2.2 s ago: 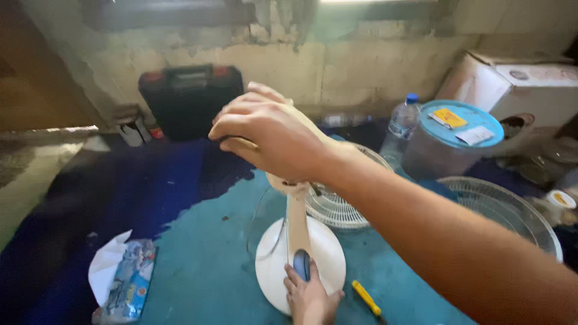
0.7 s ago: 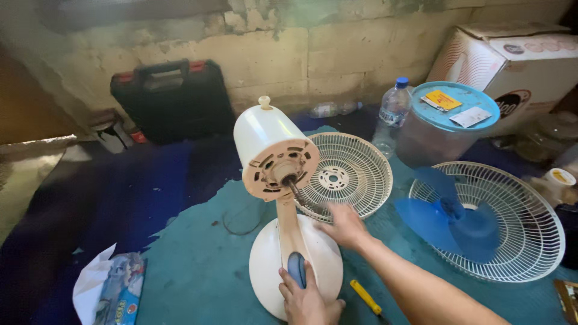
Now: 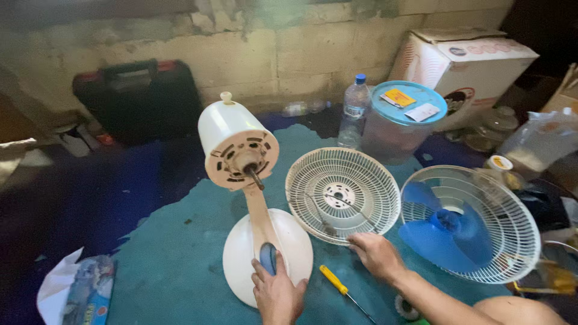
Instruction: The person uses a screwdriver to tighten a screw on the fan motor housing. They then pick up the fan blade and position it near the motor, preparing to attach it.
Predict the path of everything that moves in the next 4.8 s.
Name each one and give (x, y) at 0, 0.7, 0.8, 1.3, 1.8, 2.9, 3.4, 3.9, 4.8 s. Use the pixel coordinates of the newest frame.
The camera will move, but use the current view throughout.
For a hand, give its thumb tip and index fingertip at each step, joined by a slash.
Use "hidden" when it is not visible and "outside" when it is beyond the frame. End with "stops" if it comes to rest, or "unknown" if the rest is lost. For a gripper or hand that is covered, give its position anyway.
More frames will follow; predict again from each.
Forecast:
blue three-blade fan propeller: (444, 223) (444, 223) (444, 223) (444, 223) (444, 223) (441, 237) (454, 224) (379, 284) (351, 309)
white fan body with motor and base: (256, 200) (257, 200) (256, 201) (258, 203) (258, 202) (238, 222) (260, 195) stops
thin dark power cord: (350, 209) (297, 232) (291, 226) (281, 216) (277, 218) (247, 223) stops
left hand: (304, 282)/(275, 251) (304, 279)/(274, 250) (302, 280)/(274, 250) (301, 278)/(272, 251) (302, 283)/(274, 251) (301, 309)/(270, 277) (308, 313)/(291, 289) (353, 324)/(337, 297) outside/(316, 318)
right hand: (352, 246)/(352, 241) (308, 258)/(309, 245) (302, 238)/(307, 232) (304, 208)/(310, 213) (285, 227)/(290, 225) (428, 269)/(454, 246) (445, 242)/(454, 244) outside/(408, 317) outside/(399, 318)

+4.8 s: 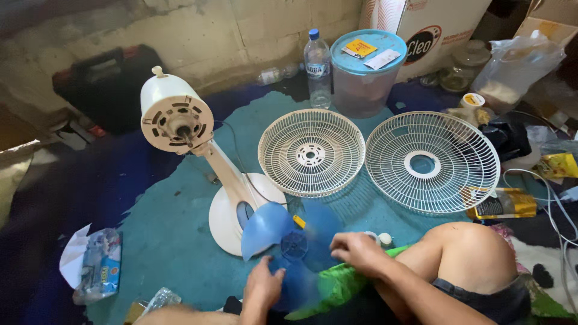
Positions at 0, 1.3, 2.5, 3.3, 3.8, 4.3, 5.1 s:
blue three-blade fan propeller: (294, 246) (292, 246) (282, 211) (278, 205) (289, 199) (261, 191) (267, 181)
white plastic ring nut: (369, 237) (357, 214) (349, 215) stops
left hand: (283, 271)/(269, 257) (269, 262)/(268, 259) (273, 244)/(266, 229) (238, 237)/(247, 230) (254, 234)/(262, 229) (238, 229)/(252, 221) (240, 232)/(246, 227)
right hand: (333, 255)/(333, 247) (358, 217)/(371, 200) (323, 234)/(321, 227) (323, 232)/(313, 223) (343, 213)/(341, 209) (321, 234)/(311, 229) (330, 190)/(326, 187)

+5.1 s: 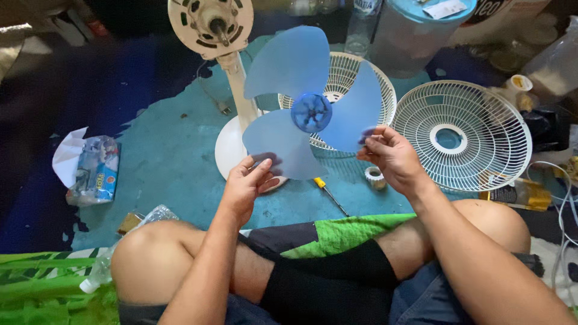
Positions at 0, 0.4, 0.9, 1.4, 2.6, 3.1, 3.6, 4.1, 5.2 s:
blue three-blade fan propeller: (311, 113) (314, 125) (323, 128) (317, 150) (311, 133) (311, 141) (314, 138) (319, 141) (314, 163)
left hand: (268, 162)/(274, 158) (268, 165)/(265, 154) (281, 173)/(279, 159) (283, 181)/(284, 169) (275, 173)/(274, 152) (267, 165)/(267, 152) (267, 166)/(269, 157) (270, 169)/(268, 156) (282, 179)/(283, 164)
right hand: (372, 142)/(368, 137) (367, 156)/(365, 151) (366, 165)/(367, 151) (374, 156)/(372, 149) (361, 164)/(355, 162) (365, 158)/(359, 155) (357, 165)/(353, 161) (355, 167)/(351, 164) (362, 165)/(359, 159)

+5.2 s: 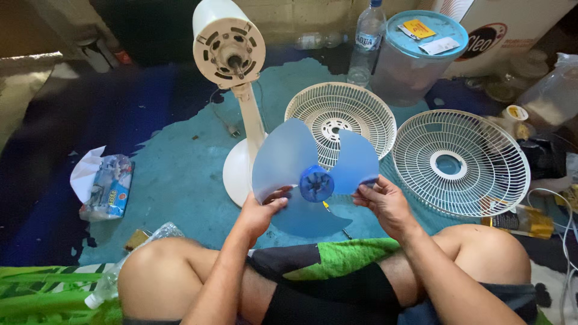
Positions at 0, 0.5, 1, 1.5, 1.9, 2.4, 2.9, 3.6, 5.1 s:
blue three-blade fan propeller: (316, 184) (309, 177) (306, 163) (308, 167) (302, 174) (297, 192) (287, 187) (296, 185) (309, 166)
left hand: (285, 200)/(287, 186) (263, 175)/(283, 177) (269, 183)/(280, 175) (264, 186)/(256, 173) (296, 194)/(265, 155) (301, 203)/(282, 177) (295, 192)/(271, 181) (291, 187)/(285, 192) (255, 176)/(258, 168)
right hand: (363, 187)/(360, 181) (363, 183)/(356, 182) (350, 198)/(346, 199) (361, 186)/(354, 185) (362, 189)/(355, 187) (355, 195)/(347, 193) (342, 210)/(331, 201) (350, 199)/(343, 195) (353, 192)/(345, 186)

